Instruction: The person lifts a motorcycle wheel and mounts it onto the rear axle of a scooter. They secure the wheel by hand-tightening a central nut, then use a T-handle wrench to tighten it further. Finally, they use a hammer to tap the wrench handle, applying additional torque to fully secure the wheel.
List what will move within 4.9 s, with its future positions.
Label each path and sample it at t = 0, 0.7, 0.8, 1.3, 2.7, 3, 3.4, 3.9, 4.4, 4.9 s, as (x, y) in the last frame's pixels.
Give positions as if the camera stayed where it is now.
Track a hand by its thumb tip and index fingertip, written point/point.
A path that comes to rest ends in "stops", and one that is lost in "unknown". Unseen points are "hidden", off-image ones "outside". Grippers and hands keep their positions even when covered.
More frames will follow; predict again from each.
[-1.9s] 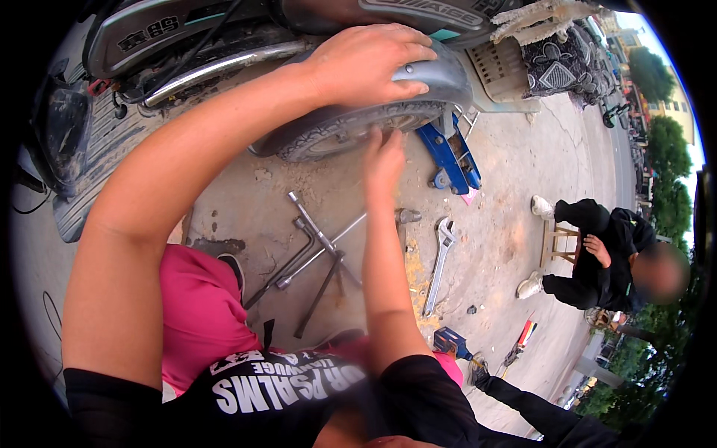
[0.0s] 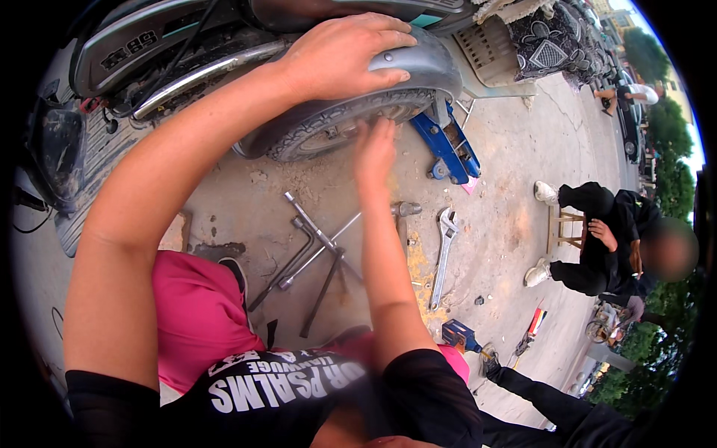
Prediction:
small lug nut: hidden hidden hidden (395, 178) (340, 137) (340, 135) (341, 136) (345, 138) (342, 138) (336, 141)
small lug nut: (373, 120) (364, 118) (367, 119) (359, 113) (359, 113) (359, 113) hidden hidden hidden hidden
left hand: (397, 74)/(410, 37) (391, 73)/(406, 37) (396, 74)/(411, 39) (376, 63)/(394, 32) (386, 58)/(399, 31) (389, 61)/(400, 32) (394, 66)/(407, 35) (398, 71)/(410, 35) (386, 76)/(399, 39) (372, 73)/(386, 38)
right hand: (359, 122)/(375, 121) (357, 120)/(368, 125) (360, 118)/(369, 125) (396, 177)/(396, 188) (330, 133)/(335, 133) (338, 134)/(333, 137) (337, 135)/(339, 137) (346, 134)/(334, 141) (341, 138)/(343, 140) (331, 138)/(330, 143)

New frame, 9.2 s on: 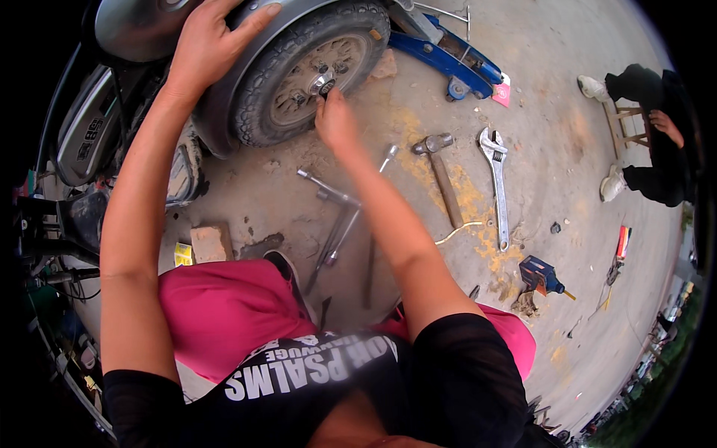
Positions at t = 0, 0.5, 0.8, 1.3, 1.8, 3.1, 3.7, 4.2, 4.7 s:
left hand: (270, 12)/outside (262, 4)/outside (246, 0)/outside (237, 7)/outside (259, 4)/outside (277, 14)/outside (278, 10)/outside (278, 11)/outside (272, 11)/outside
right hand: (320, 97)/(328, 99) (315, 98)/(325, 98) (312, 96)/(322, 96) (310, 96)/(314, 101) (312, 98)/(324, 97) (320, 69)/(335, 69) (306, 90)/(307, 98) (313, 89)/(297, 104) (343, 61)/(350, 71)

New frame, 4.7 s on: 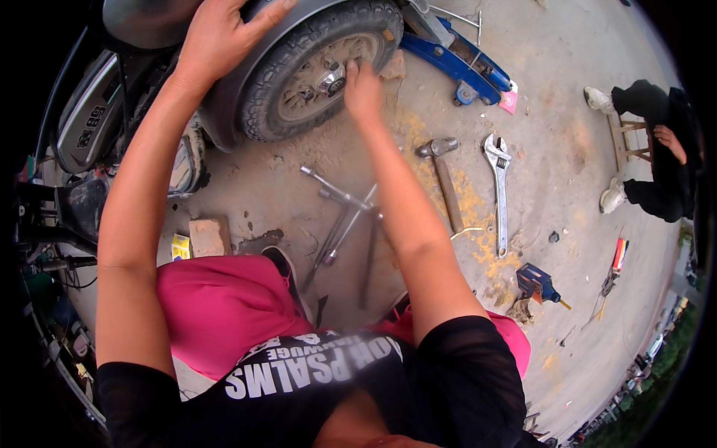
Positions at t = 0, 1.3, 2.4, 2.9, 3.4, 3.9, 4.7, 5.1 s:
chrome cross lug wrench: (363, 206) (363, 206) (366, 208) (361, 201) (440, 211) (489, 236) stops
L-shaped socket wrench: (330, 235) (330, 235) (315, 246) (343, 227) (344, 240) (290, 147) (254, 76) (268, 77)
dark steel chisel rod: (369, 263) (388, 267) (449, 224) stops
broken red brick piece: (393, 66) (393, 66) (393, 66) (393, 66) (393, 66) (393, 66) (377, 72) (370, 70)
left hand: (284, 7)/outside (342, 204)/(344, 189) (331, 210)/(321, 204) (345, 188)/(340, 191) (363, 204)/(348, 207) (304, 102)/(301, 94) (210, 37)/(220, 19) (220, 38)/(225, 23)
right hand: (350, 61)/(356, 71) (357, 255)/(365, 258) (400, 228)/(412, 225) (381, 227)/(386, 219) (437, 246)/(440, 246) (475, 261)/(478, 267) (379, 53)/(383, 49) (375, 67)/(374, 58)

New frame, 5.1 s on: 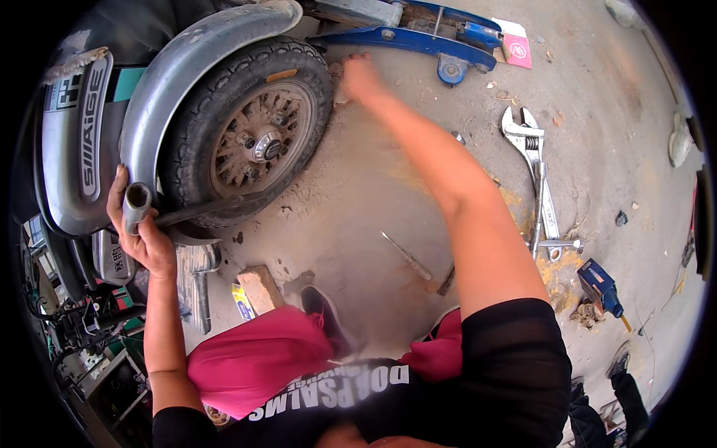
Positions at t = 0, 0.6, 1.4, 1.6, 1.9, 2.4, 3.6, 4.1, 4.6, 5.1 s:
L-shaped socket wrench: (179, 216) (165, 243) (320, 242) (302, 248) (312, 217) (311, 209) (171, 331) (309, 132) (347, 141) (308, 180)
broken red brick piece: (339, 85) (355, 80) stops
left hand: (134, 211)/(137, 185) (161, 179)/(160, 162) (302, 241)/(299, 215) (323, 251)/(319, 216) (329, 246)/(325, 208) (333, 241)/(329, 218) (130, 283)/(144, 242) (162, 173)/(133, 145) stops
right hand: (344, 78)/(341, 67) (237, 202)/(232, 171) (307, 170)/(322, 173) (293, 176)/(307, 175) (312, 163)/(310, 180) (307, 158)/(306, 167) (180, 271)/(155, 262) (348, 31)/(351, 47) (381, 99)/(382, 111) (304, 176)/(314, 169)

